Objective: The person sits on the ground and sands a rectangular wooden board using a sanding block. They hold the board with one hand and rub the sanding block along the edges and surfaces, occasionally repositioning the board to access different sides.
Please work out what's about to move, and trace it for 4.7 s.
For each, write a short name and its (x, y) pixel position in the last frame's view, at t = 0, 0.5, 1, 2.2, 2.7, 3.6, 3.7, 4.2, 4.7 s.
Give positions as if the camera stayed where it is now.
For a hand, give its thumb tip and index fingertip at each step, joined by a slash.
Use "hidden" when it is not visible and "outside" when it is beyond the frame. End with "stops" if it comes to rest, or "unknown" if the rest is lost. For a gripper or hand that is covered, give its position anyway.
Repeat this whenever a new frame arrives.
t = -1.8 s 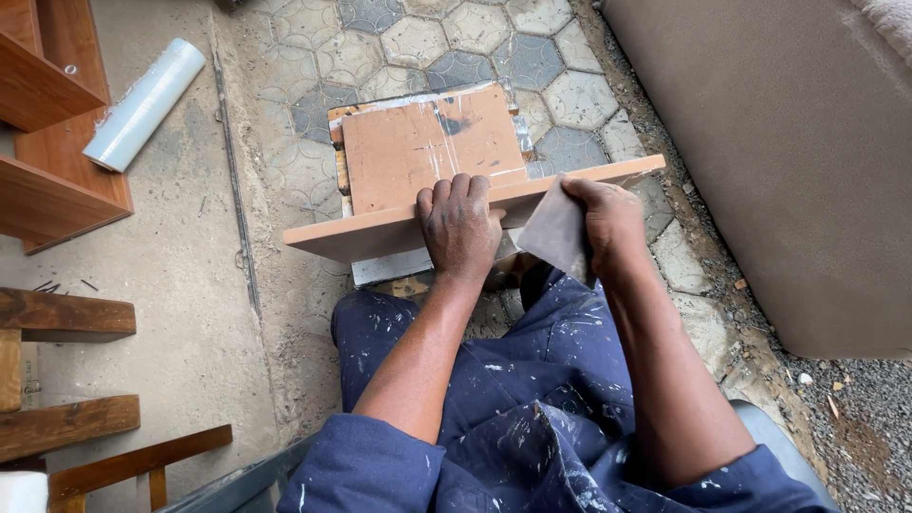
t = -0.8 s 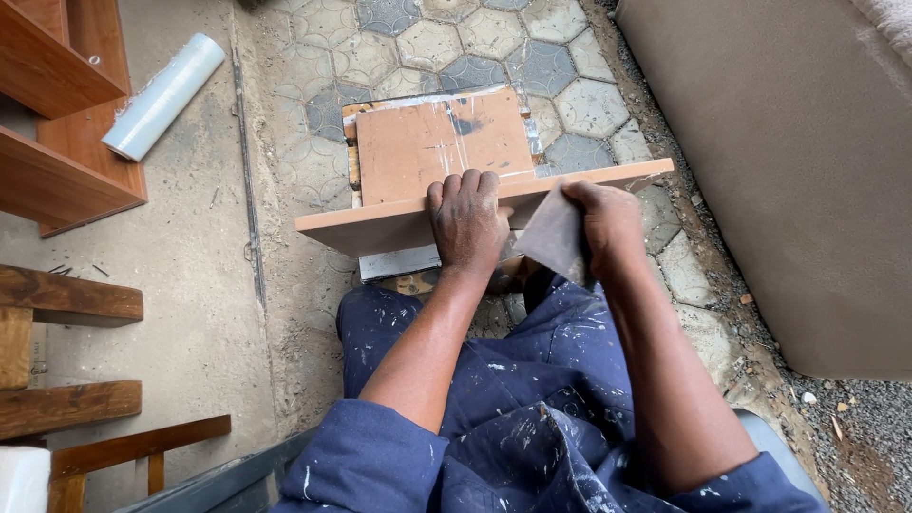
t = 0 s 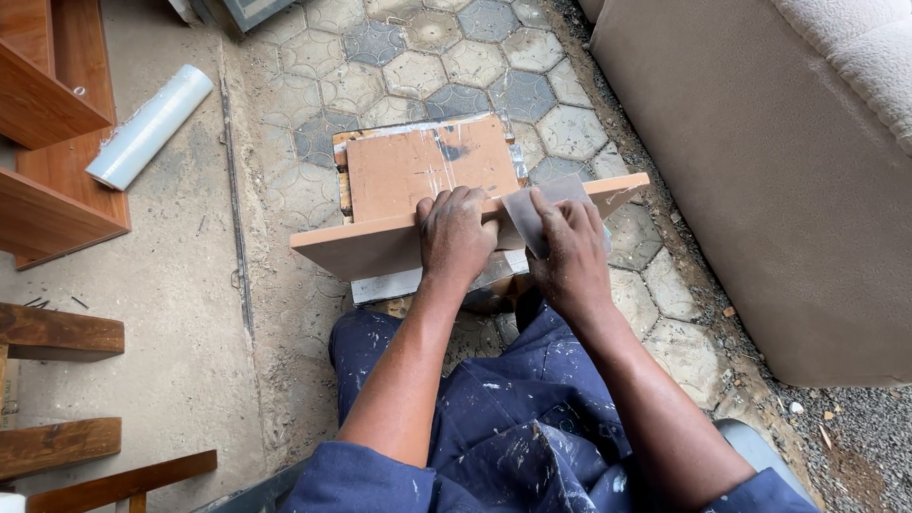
folded grey sandpaper: (551, 217) (541, 213) (566, 216) (607, 213) (519, 217) (588, 221) (546, 224) (580, 226) (574, 229)
left hand: (501, 214)/(484, 207) (467, 217)/(450, 211) (479, 219)/(453, 211) (479, 221)/(450, 207) (459, 161)/(462, 187) (469, 207)/(465, 198) (463, 205)/(461, 200) (475, 212)/(464, 200) (470, 219)/(463, 208)
right hand: (541, 237)/(533, 198) (509, 235)/(496, 201) (539, 229)/(527, 188) (582, 213)/(571, 178) (495, 246)/(480, 190) (547, 215)/(533, 187) (502, 231)/(484, 201) (529, 222)/(524, 191) (538, 237)/(520, 200)

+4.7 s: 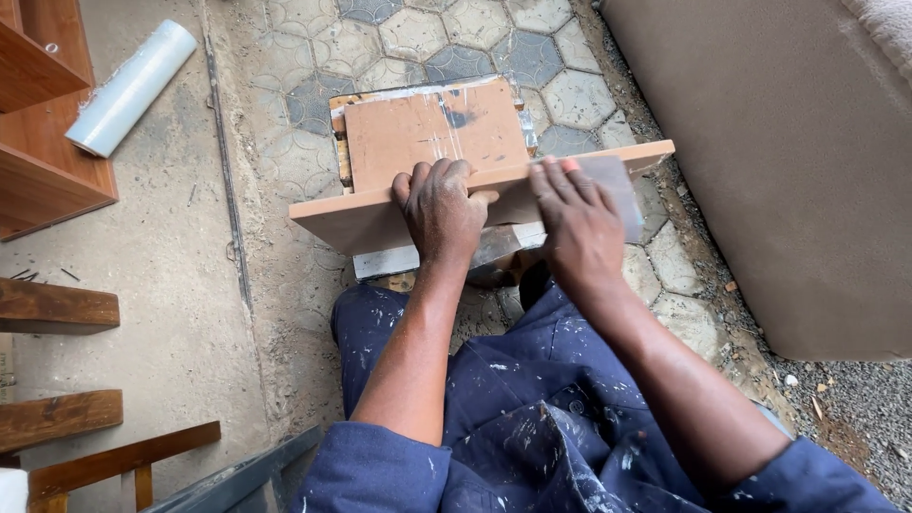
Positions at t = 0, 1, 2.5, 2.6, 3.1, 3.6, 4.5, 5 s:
rectangular wooden board: (479, 202) (442, 189) (429, 198) stops
folded grey sandpaper: (593, 201) (591, 166) (619, 166) (608, 172) (566, 170) (622, 176) (533, 218) (592, 198)
left hand: (480, 190)/(473, 178) (456, 185)/(433, 168) (486, 173)/(473, 166) (486, 169)/(475, 167) (495, 182)/(472, 170) (511, 185)/(480, 174) stops
right hand: (553, 209)/(534, 169) (554, 178)/(540, 132) (582, 178)/(557, 133) (571, 181)/(549, 134) (546, 180)/(529, 150) (606, 131)/(648, 139) (524, 170)/(537, 184) (595, 153)/(605, 172)

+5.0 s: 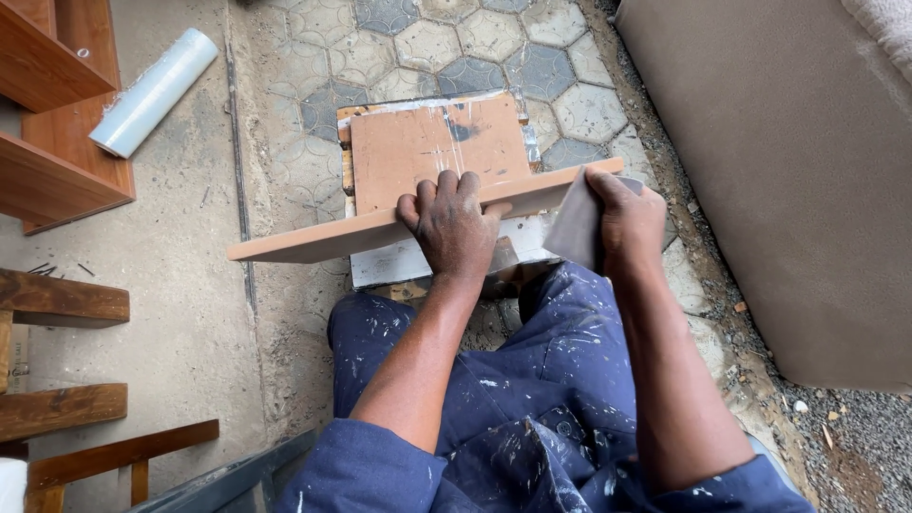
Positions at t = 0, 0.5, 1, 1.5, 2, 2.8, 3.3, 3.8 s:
folded grey sandpaper: (584, 221) (611, 217) (591, 222) (586, 224) (574, 233) (612, 264) (610, 218) (619, 218)
left hand: (498, 204)/(472, 196) (503, 206)/(471, 194) (504, 206)/(472, 190) (502, 204)/(473, 188) (501, 207)/(474, 193) (500, 221)/(474, 207) (523, 203)/(500, 188) (506, 199)/(501, 186)
right hand: (588, 176)/(598, 195) (608, 165)/(623, 189) (597, 174)/(607, 188) (591, 181)/(601, 195) (573, 190)/(584, 200) (609, 222)/(618, 237) (606, 170)/(629, 191) (627, 175)/(642, 189)

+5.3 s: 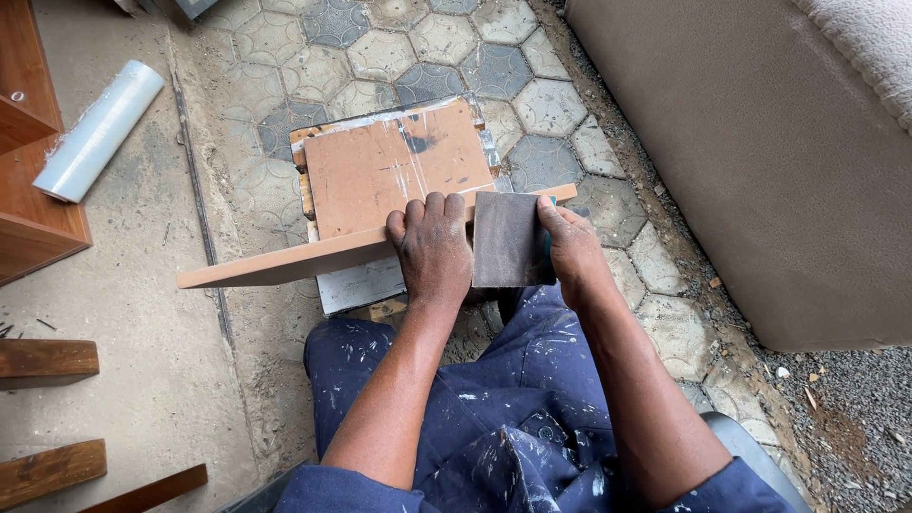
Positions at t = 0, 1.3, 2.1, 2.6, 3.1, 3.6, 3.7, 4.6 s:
folded grey sandpaper: (510, 239) (511, 248) (530, 235) (499, 254) (528, 250) (480, 259) (487, 257) (540, 223)
right hand: (546, 204)/(538, 218) (537, 205)/(533, 225) (539, 192)/(537, 212) (514, 208)/(513, 228) (538, 199)/(539, 225) (501, 207)/(498, 232) (515, 206)/(513, 227) (569, 188)/(565, 210)

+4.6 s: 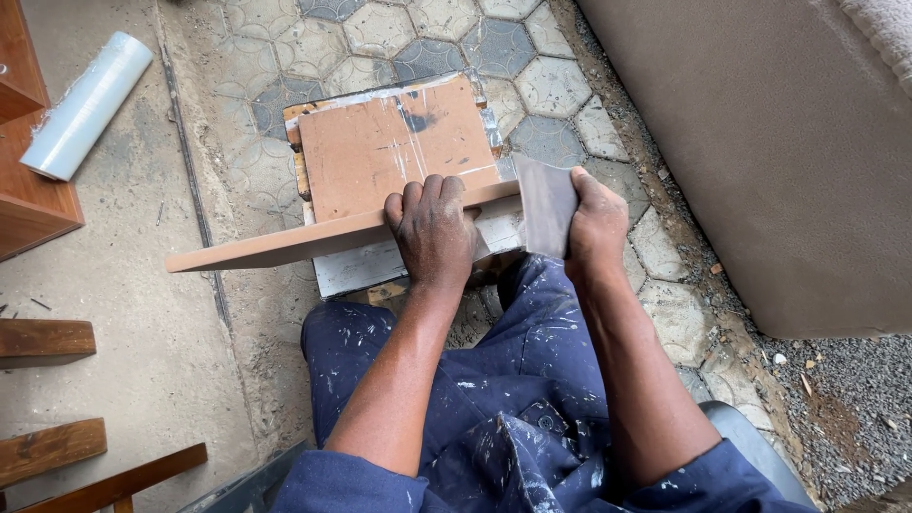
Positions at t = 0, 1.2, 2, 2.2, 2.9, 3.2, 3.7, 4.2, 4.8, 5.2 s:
folded grey sandpaper: (549, 208) (499, 238) (501, 236) (540, 219) (446, 237) (452, 234) (495, 218) (558, 197) (499, 238) (509, 211)
left hand: (459, 205)/(458, 199) (466, 205)/(464, 201) (468, 204)/(467, 200) (460, 216)/(430, 205) (428, 202)/(411, 200) (427, 201)/(411, 203) (434, 200)/(411, 201) (455, 211)/(416, 203) (441, 206)/(413, 200) (437, 208)/(412, 201)
right hand: (580, 172)/(575, 195) (529, 190)/(528, 209) (538, 193)/(532, 221) (566, 177)/(563, 207) (474, 192)/(473, 215) (483, 185)/(477, 213) (523, 173)/(521, 199) (588, 160)/(581, 184) (510, 194)/(513, 224) (543, 174)/(542, 196)

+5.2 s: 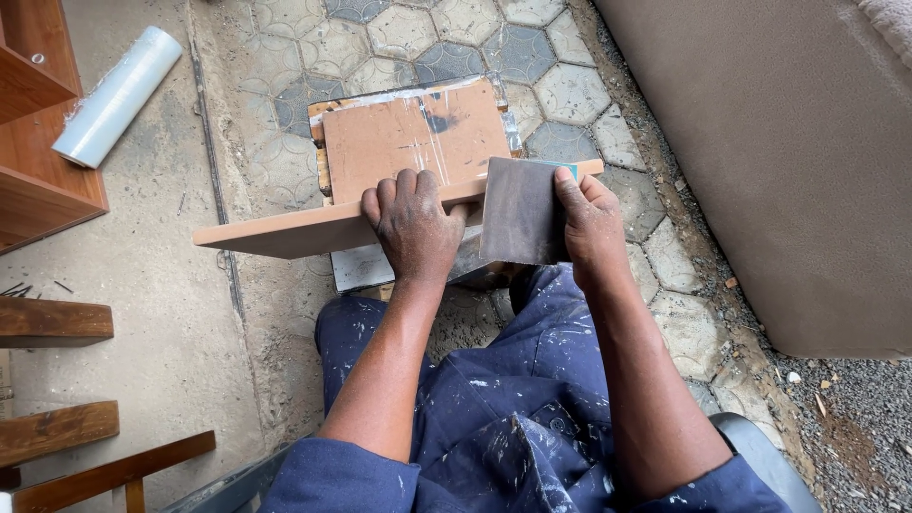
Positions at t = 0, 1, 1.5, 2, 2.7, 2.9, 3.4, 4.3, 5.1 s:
folded grey sandpaper: (526, 211) (545, 200) (567, 194) (488, 225) (572, 200) (464, 232) (492, 229) (503, 225) (415, 230)
left hand: (455, 205)/(431, 198) (460, 203)/(431, 197) (465, 209)/(433, 202) (448, 196)/(432, 201) (469, 209)/(435, 200) (447, 197)/(430, 197) (441, 201)/(433, 206) (453, 210)/(428, 197) (392, 204)/(372, 201)
right hand: (561, 175)/(560, 197) (564, 166)/(562, 179) (581, 166)/(577, 179) (506, 182)/(503, 194) (588, 165)/(586, 180) (488, 186)/(486, 201) (500, 190)/(502, 203) (510, 182)/(514, 198) (430, 179)/(432, 201)

